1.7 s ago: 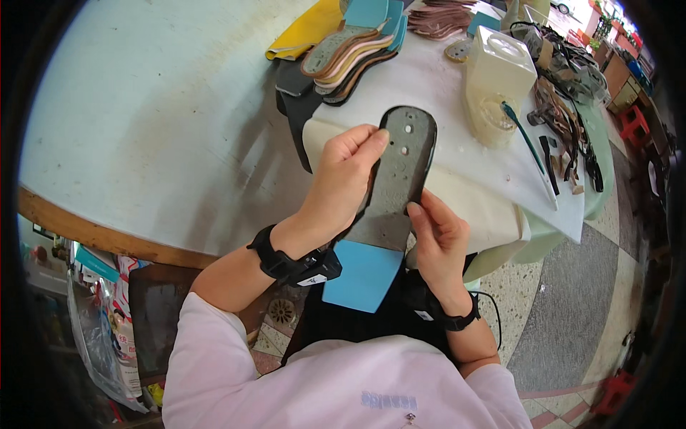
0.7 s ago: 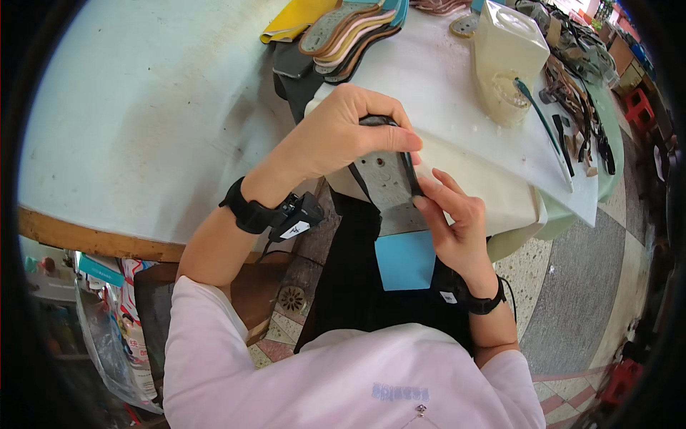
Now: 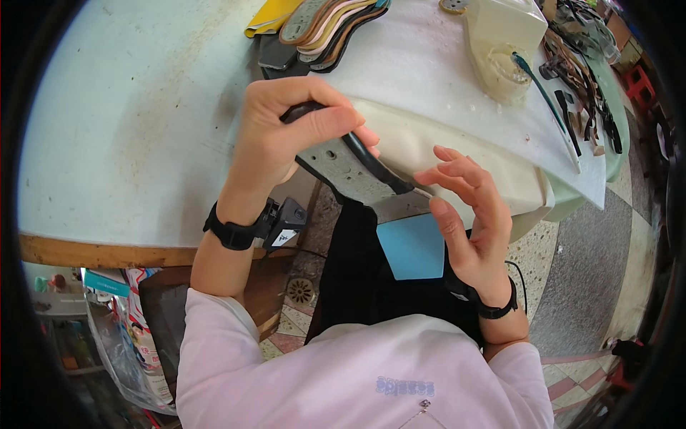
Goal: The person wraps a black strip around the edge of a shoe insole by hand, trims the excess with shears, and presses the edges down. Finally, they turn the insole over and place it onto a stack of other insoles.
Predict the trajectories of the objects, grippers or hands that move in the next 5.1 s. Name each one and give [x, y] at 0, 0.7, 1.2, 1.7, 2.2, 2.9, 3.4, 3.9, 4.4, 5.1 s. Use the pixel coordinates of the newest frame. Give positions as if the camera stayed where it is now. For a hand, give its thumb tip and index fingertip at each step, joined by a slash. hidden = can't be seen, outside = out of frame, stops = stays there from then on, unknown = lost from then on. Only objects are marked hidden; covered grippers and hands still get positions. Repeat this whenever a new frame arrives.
grey insole with blue end and black edging: [381, 193] [375, 215] [369, 208] [368, 213] [368, 215] [364, 216] [379, 219] [386, 216] [374, 212] [354, 193]
left hand: [355, 118]/[358, 127] [345, 243]/[341, 208] [342, 221]/[332, 193] [342, 233]/[337, 202] [343, 235]/[339, 204] [351, 166]/[351, 165] [395, 169]/[402, 171] [400, 145]/[407, 156] [384, 132]/[395, 116] [364, 165]/[373, 155]
right hand: [437, 203]/[437, 180] [416, 227]/[427, 218] [424, 233]/[436, 225] [417, 220]/[426, 217] [412, 219]/[421, 216] [413, 220]/[404, 212] [401, 217]/[400, 208] [400, 210]/[401, 198] [393, 227]/[398, 215] [476, 157]/[422, 130]

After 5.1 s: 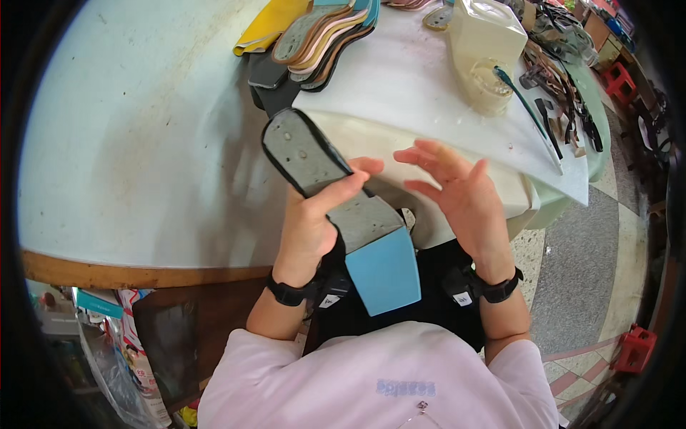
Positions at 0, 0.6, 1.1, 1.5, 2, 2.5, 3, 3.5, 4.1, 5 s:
grey insole with blue end and black edging: [352, 209] [339, 210] [350, 191] [361, 170] [450, 129] [438, 139] [468, 145] [475, 150] [487, 158] [486, 165]
short black strip: [548, 128] [548, 128] [548, 128] [548, 128] [548, 128] [548, 128] [541, 136] [582, 140] [565, 172] [534, 205]
left hand: [361, 182]/[368, 172] [332, 204]/[345, 195] [333, 161]/[339, 151] [328, 121]/[333, 130] [452, 87]/[446, 83] [434, 110]/[428, 99] [471, 133]/[465, 123] [479, 142]/[476, 130] [490, 153]/[485, 140] [507, 172]/[501, 161]
right hand: [467, 169]/[414, 147] [449, 172]/[442, 137] [397, 149]/[405, 111] [428, 141]/[425, 117] [487, 178]/[473, 174] [560, 147]/[550, 146] [545, 122]/[552, 115] [572, 136]/[576, 130] [571, 152]/[568, 144] [522, 180]/[523, 182]

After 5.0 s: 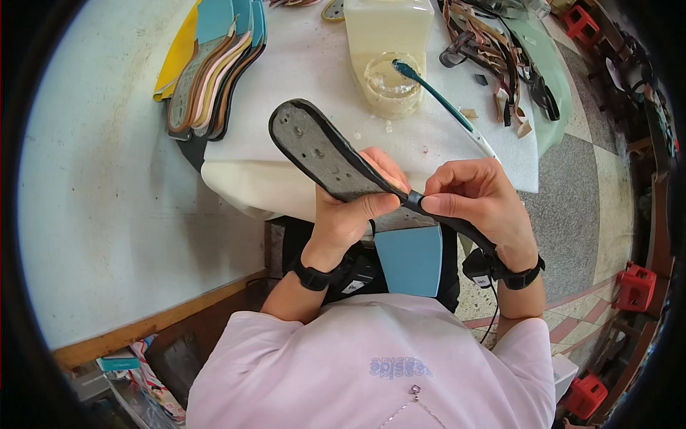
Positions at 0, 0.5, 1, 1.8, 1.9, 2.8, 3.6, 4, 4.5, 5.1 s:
grey insole with blue end and black edging: [373, 202] [376, 200] [372, 196] [372, 196] [373, 196] [377, 192] [366, 199] [359, 207] [359, 212] [352, 212]
short black strip: [450, 220] [450, 220] [442, 218] [426, 211] [427, 211] [421, 194] [420, 205] [421, 217] [427, 217] [412, 219]
left hand: [399, 204]/[394, 190] [400, 202]/[394, 188] [396, 202]/[391, 180] [394, 194]/[392, 179] [395, 194]/[393, 178] [402, 177]/[390, 152] [383, 184]/[379, 166] [378, 202]/[371, 185] [379, 205]/[373, 184] [369, 204]/[362, 183]
right hand: [426, 204]/[429, 204] [425, 201]/[430, 195] [419, 200]/[424, 194] [421, 195]/[422, 187] [421, 195]/[422, 187] [416, 187]/[417, 179] [439, 172]/[431, 171] [430, 216]/[426, 209] [434, 208]/[442, 202] [413, 213]/[417, 206]

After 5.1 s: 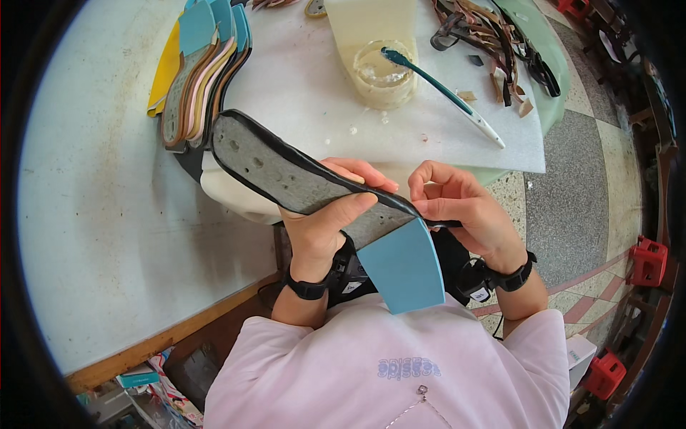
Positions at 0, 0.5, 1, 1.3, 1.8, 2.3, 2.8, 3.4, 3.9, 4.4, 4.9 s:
grey insole with blue end and black edging: [352, 210] [357, 209] [363, 208] [364, 205] [359, 213] [359, 206] [364, 219] [366, 196] [370, 185] [375, 170] [379, 159]
short black strip: [416, 211] [414, 207] [413, 201] [411, 198] [411, 205] [412, 208] [394, 217] [399, 193] [407, 184] [403, 159] [389, 128]
left hand: [368, 200]/[359, 180] [380, 195]/[375, 179] [394, 196]/[389, 181] [392, 190]/[385, 177] [388, 196]/[377, 181] [311, 234]/[262, 165] [363, 224]/[375, 205] [356, 201]/[362, 183] [374, 183]/[387, 159] [378, 162]/[382, 146] [365, 135]/[377, 117]
right hand: [417, 205]/[420, 197] [416, 205]/[416, 199] [413, 205]/[427, 206] [407, 202]/[415, 198] [415, 212]/[412, 213] [431, 218]/[433, 209] [412, 236]/[417, 218] [432, 219]/[425, 183] [429, 208]/[424, 168] [421, 181]/[428, 144] [430, 158]/[442, 128]

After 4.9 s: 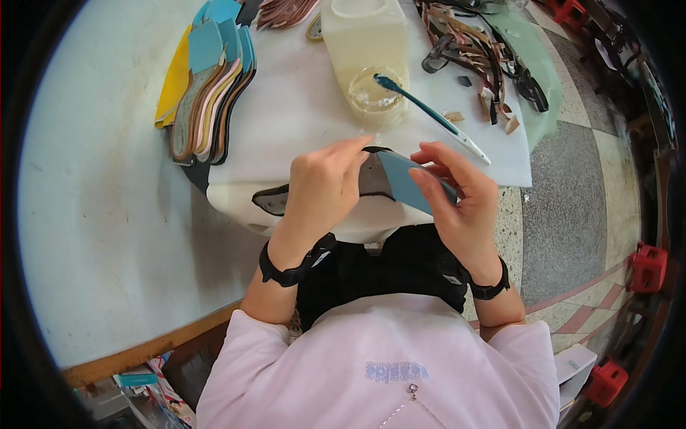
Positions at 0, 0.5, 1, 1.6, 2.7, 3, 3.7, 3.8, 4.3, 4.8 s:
grey insole with blue end and black edging: [370, 177] [409, 204] [433, 207] [471, 197] [464, 212] [481, 231] [483, 217] [485, 195] [480, 141] [466, 158]
short black strip: [379, 149] [419, 177] [449, 178] [481, 162] [487, 157] [507, 182] [511, 156] [511, 139] [488, 102] [455, 117]
black-handled metal shears: [524, 82] [524, 82] [524, 82] [517, 69] [544, 234] [529, 230] [547, 218] [542, 203] [536, 163] [535, 70]
left hand: [358, 155]/[369, 139] [395, 184]/[398, 177] [425, 185]/[427, 179] [457, 172]/[462, 165] [464, 166]/[470, 158] [482, 183]/[488, 171] [494, 170]/[502, 165] [496, 156]/[504, 153] [486, 109]/[491, 111] [452, 129]/[460, 115]
right hand: [416, 176]/[426, 149] [457, 198]/[466, 177] [550, 109]/[550, 103] [527, 91]/[533, 97] [566, 303]/[540, 256] [556, 298]/[529, 250] [565, 272]/[546, 237] [567, 259]/[549, 229] [542, 207]/[544, 189] [534, 87]/[548, 92]

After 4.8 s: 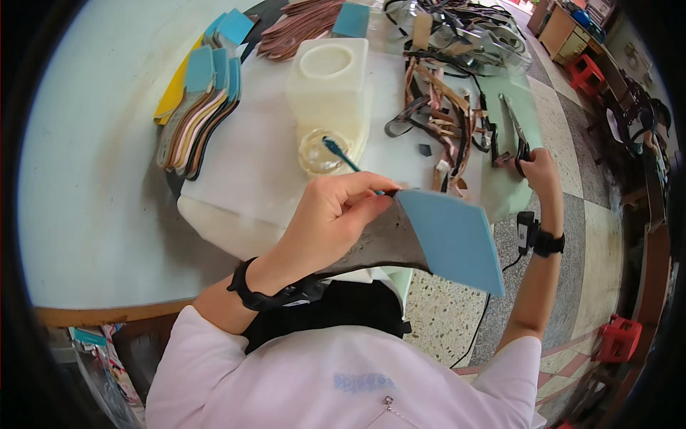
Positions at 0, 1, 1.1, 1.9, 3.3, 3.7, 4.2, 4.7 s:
grey insole with blue end and black edging: [388, 236] [299, 233] [293, 234] [291, 236] [293, 233] [294, 238] stops
short black strip: [388, 193] [273, 211] [269, 214] [268, 218] [272, 217] [274, 224] stops
left hand: [381, 205]/[395, 192] [270, 213]/[278, 204] [261, 212]/[271, 206] [266, 207]/[272, 208] [273, 218]/[279, 198] [275, 219]/[282, 209] [276, 216]/[283, 216] [280, 221]/[289, 212]
right hand: [515, 160]/[530, 167] [337, 211]/[337, 223] [327, 208]/[329, 222] [317, 211]/[321, 228] [310, 231]/[317, 214] [321, 220]/[320, 229] [328, 212]/[329, 236] [329, 212]/[331, 234]

